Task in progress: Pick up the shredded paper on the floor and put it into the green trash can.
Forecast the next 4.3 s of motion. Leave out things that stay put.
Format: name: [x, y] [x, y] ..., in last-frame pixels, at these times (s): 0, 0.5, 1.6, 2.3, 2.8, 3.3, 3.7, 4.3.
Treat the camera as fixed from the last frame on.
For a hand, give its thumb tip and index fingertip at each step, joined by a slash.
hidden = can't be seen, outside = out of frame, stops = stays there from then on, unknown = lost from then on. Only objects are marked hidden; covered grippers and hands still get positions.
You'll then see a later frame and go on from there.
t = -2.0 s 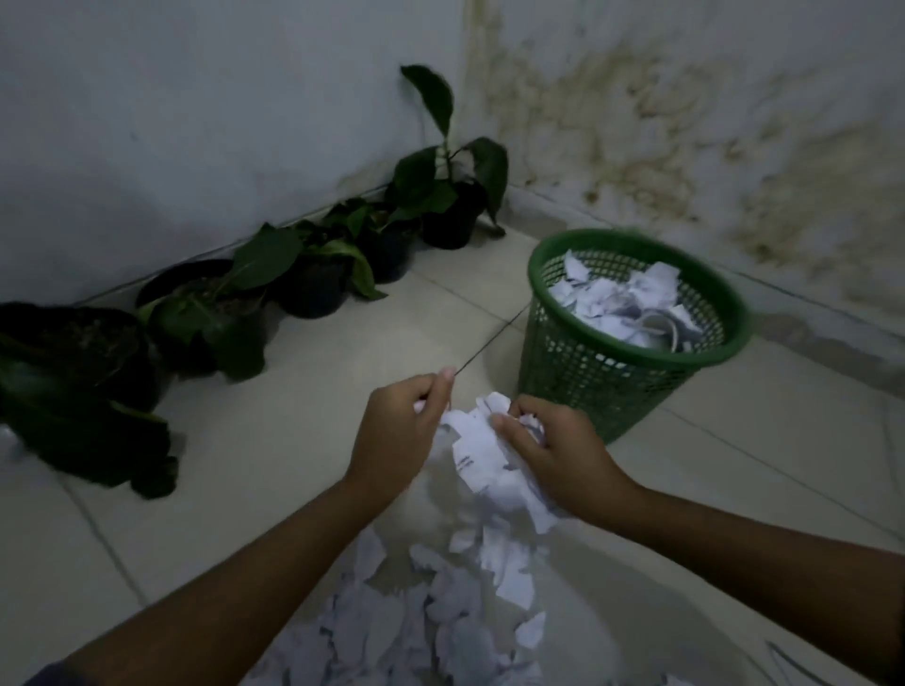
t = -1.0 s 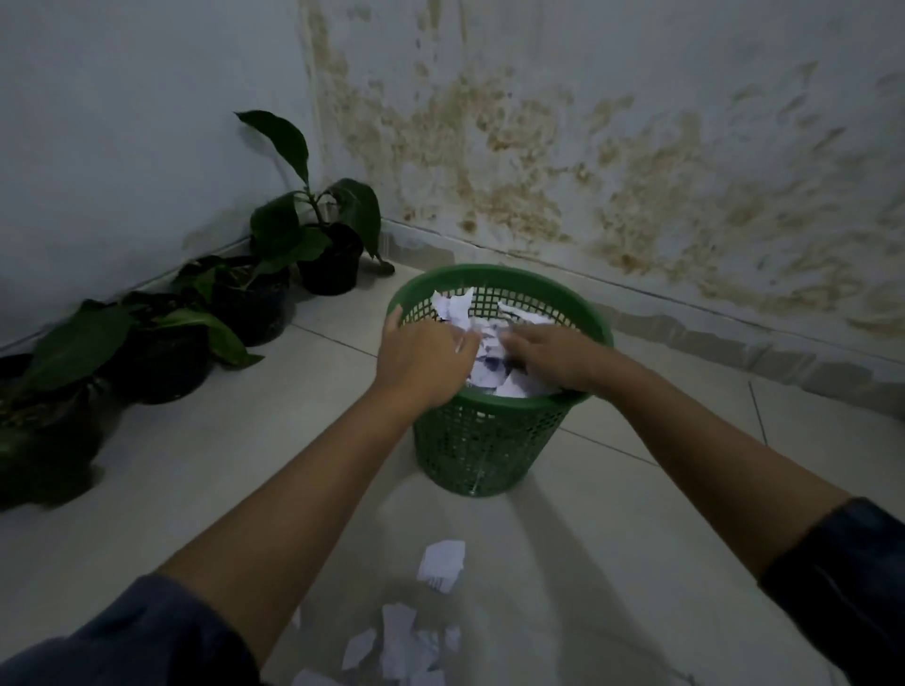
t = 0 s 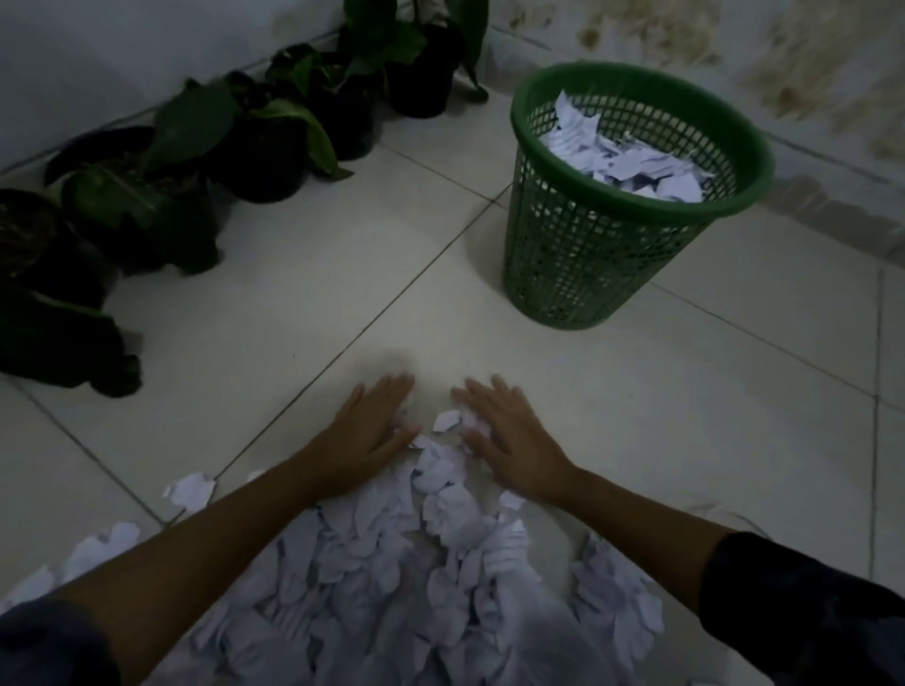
handful of shredded paper: [431, 488] [423, 498] [586, 111] [631, 150] [631, 150] hidden hidden hidden
left hand: [417, 429]/[412, 374] [427, 495]/[415, 458] [536, 3]/[510, 103] [609, 19]/[617, 84] [460, 210]/[473, 194] [398, 442]/[404, 396] [306, 503]/[264, 440] [417, 477]/[406, 493]
right hand: [460, 426]/[455, 388] [414, 504]/[419, 470] [655, 40]/[635, 60] [704, 106]/[700, 95] [480, 257]/[465, 212] [416, 451]/[401, 407] [459, 499]/[453, 434] [416, 479]/[425, 489]

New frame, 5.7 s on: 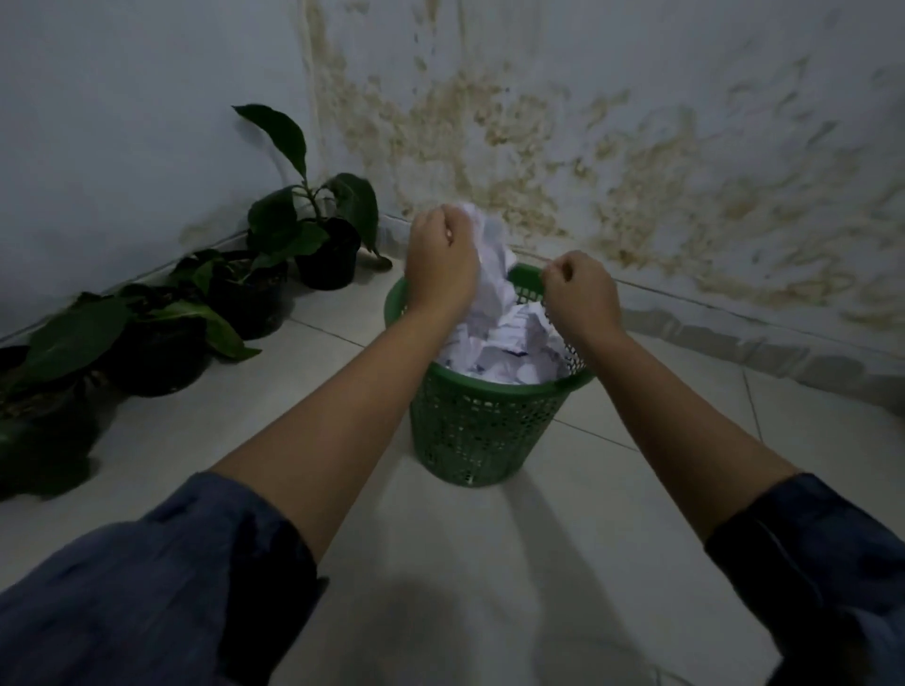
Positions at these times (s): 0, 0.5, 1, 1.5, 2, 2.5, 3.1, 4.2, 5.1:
green plastic trash can: [486, 379] [486, 379] [486, 379] [492, 391] [475, 407] [446, 461] [466, 484] stops
handful of shredded paper: [486, 272] [496, 348] [496, 348] hidden hidden hidden hidden hidden hidden
white tissue with paper scraps: hidden hidden hidden hidden hidden outside outside outside [499, 434]
left hand: [450, 207]/[475, 235] [471, 303]/[462, 275] [401, 469]/[409, 441] [361, 424]/[367, 424] [437, 320]/[440, 300] [446, 378]/[445, 364] outside/[594, 665] outside [492, 370]/[465, 355]
right hand: [560, 265]/[547, 280] [589, 354]/[581, 317] [614, 376]/[610, 328] [612, 378]/[607, 332] [592, 383]/[601, 320] [572, 458]/[631, 365] [699, 659]/[688, 588] outside [574, 353]/[561, 360]

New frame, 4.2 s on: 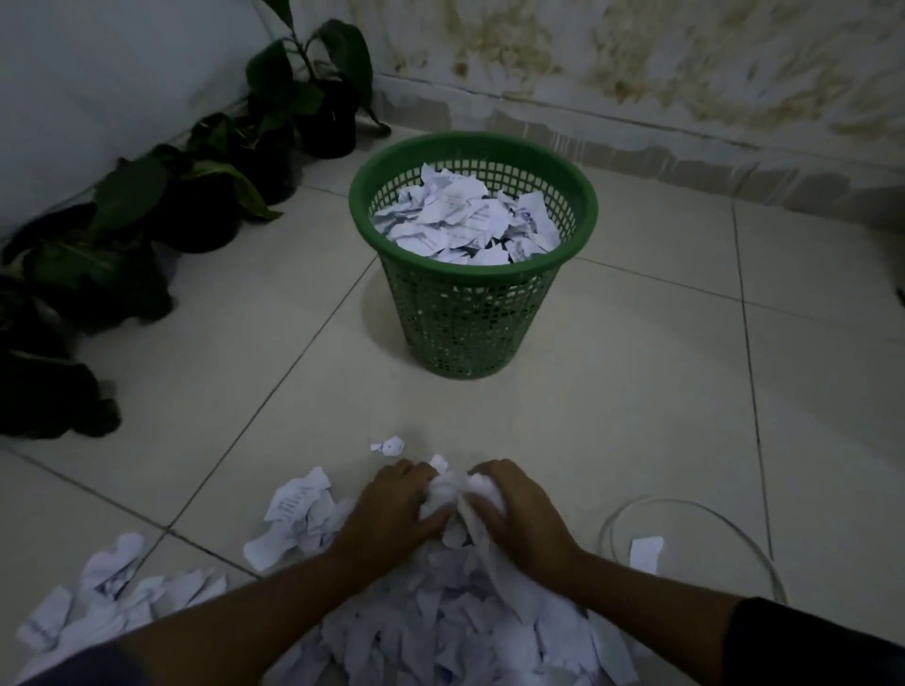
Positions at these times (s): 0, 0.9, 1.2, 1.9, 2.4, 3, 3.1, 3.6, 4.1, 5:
white tissue with paper scraps: [464, 516] [480, 136] [475, 193] [470, 216] [495, 203] [495, 203] [495, 203] [495, 203] hidden hidden
left hand: [454, 503]/[446, 484] [471, 79]/[452, 78] [467, 83]/[457, 96] [467, 181]/[454, 144] [384, 272]/[342, 188] [136, 544]/[141, 463] [106, 602]/[93, 531] [139, 644]/[162, 554] outside/[42, 685] outside
right hand: [467, 483]/[467, 487] [536, 77]/[529, 98] [514, 138]/[518, 101] [492, 178]/[481, 153] [374, 215]/[357, 207] [336, 452]/[330, 416] [328, 477]/[333, 430] [224, 584]/[228, 539] [177, 611]/[183, 532] outside/[107, 594]

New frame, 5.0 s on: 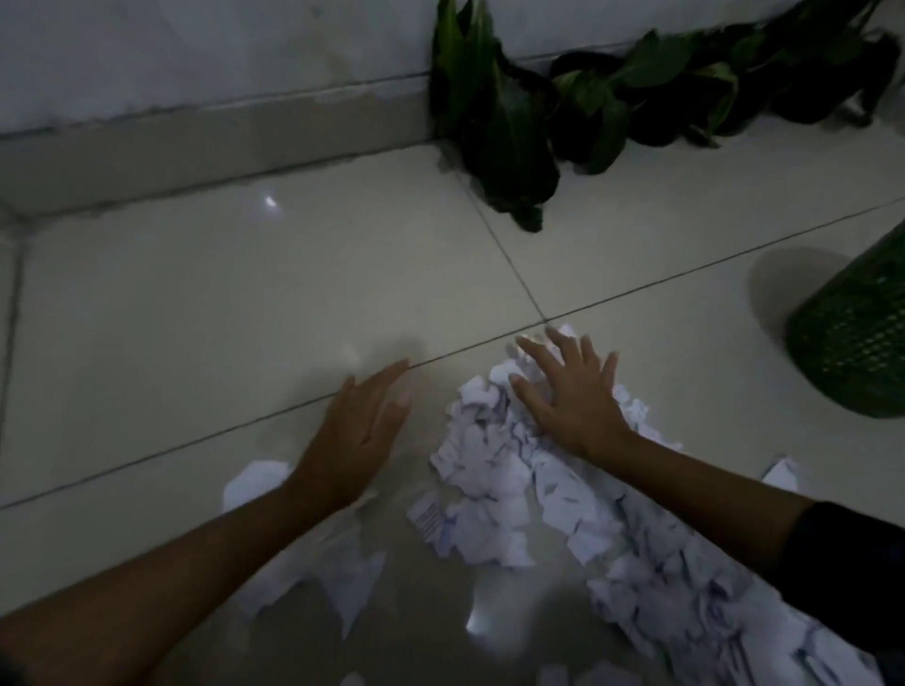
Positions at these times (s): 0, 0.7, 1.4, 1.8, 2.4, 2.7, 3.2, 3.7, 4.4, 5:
white tissue with paper scraps: [290, 545] [431, 504] [521, 429] [534, 461] [534, 461] [534, 461] [534, 461] [532, 386] [625, 395] [664, 387]
left hand: [407, 393]/[412, 362] [496, 433]/[482, 381] [515, 480]/[534, 389] [428, 642]/[485, 633] [374, 667]/[493, 633] [427, 662]/[521, 585] [484, 498]/[510, 488] [510, 386]/[469, 328] [625, 385]/[607, 330] [624, 340]/[609, 362]
right hand: [514, 375]/[518, 335] [480, 497]/[493, 421] [544, 478]/[566, 408] [514, 647]/[532, 549] outside/[525, 605] [535, 611]/[560, 535] outside/[406, 628] [551, 452]/[584, 410] [648, 375]/[678, 356] [701, 346]/[692, 374]

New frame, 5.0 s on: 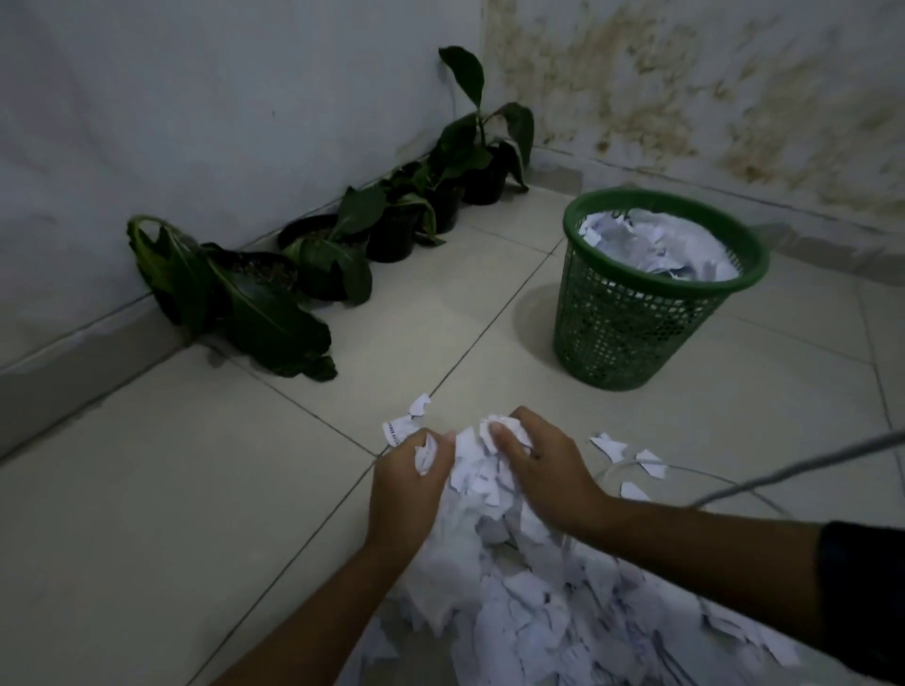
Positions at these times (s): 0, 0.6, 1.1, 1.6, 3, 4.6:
white tissue with paper scraps: [464, 502] [641, 271] [688, 177] [673, 240] [666, 246] [666, 246]
handful of shredded paper: hidden hidden hidden hidden [535, 515] [523, 570]
left hand: [442, 442]/[440, 469] [563, 210]/[563, 248] [621, 92]/[616, 115] [656, 227]/[635, 238] [498, 424]/[453, 392] [518, 530]/[509, 527]
right hand: [493, 422]/[501, 446] [711, 207]/[694, 216] [735, 177]/[728, 191] [655, 252]/[669, 226] [594, 446]/[572, 416] [524, 532]/[513, 544]

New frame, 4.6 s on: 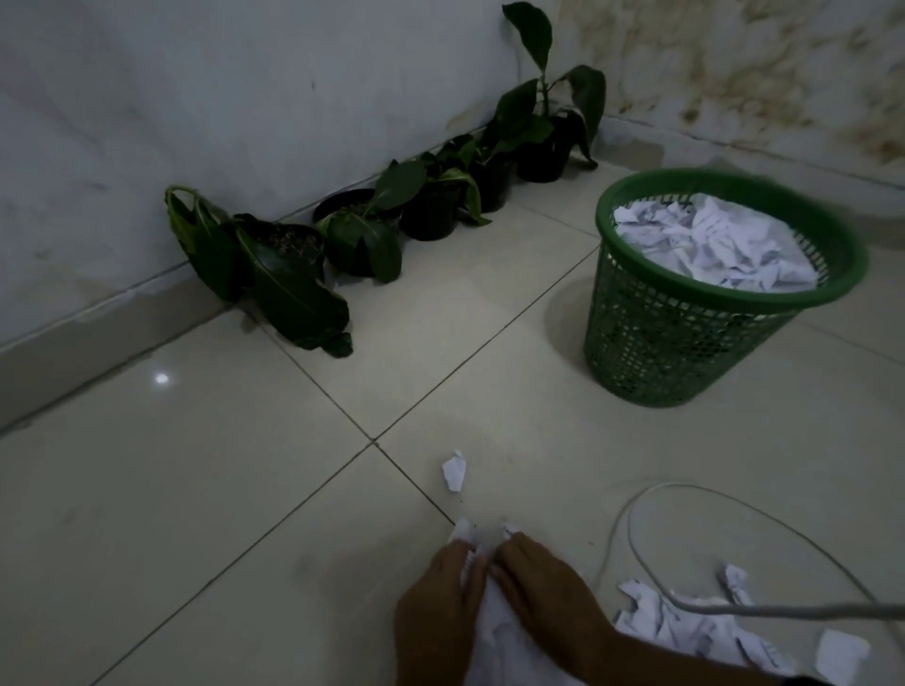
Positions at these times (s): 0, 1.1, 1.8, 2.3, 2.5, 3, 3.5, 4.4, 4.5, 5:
green plastic trash can: [707, 289] [707, 289] [707, 289] [611, 322] [601, 329] stops
handful of shredded paper: [488, 587] [743, 158] [716, 247] hidden hidden hidden hidden hidden hidden hidden
handful of shredded paper: hidden hidden hidden [598, 605] [598, 605] [598, 605] [598, 605] outside outside [574, 657]
left hand: [484, 547]/[486, 538] [716, 72]/[706, 120] [705, 221]/[667, 196] [601, 273]/[563, 241] [546, 272]/[497, 214] [516, 499]/[495, 456] [412, 593]/[437, 557] [558, 604]/[550, 535] [577, 634]/[567, 563] [569, 602]/[553, 599]
right hand: [489, 550]/[484, 558] [843, 127]/[807, 159] [783, 218]/[818, 191] [687, 279]/[730, 227] [716, 272]/[752, 236] [573, 543]/[564, 479] [505, 526]/[501, 484] [707, 646]/[679, 573] [654, 678]/[649, 597] [572, 601]/[575, 587]

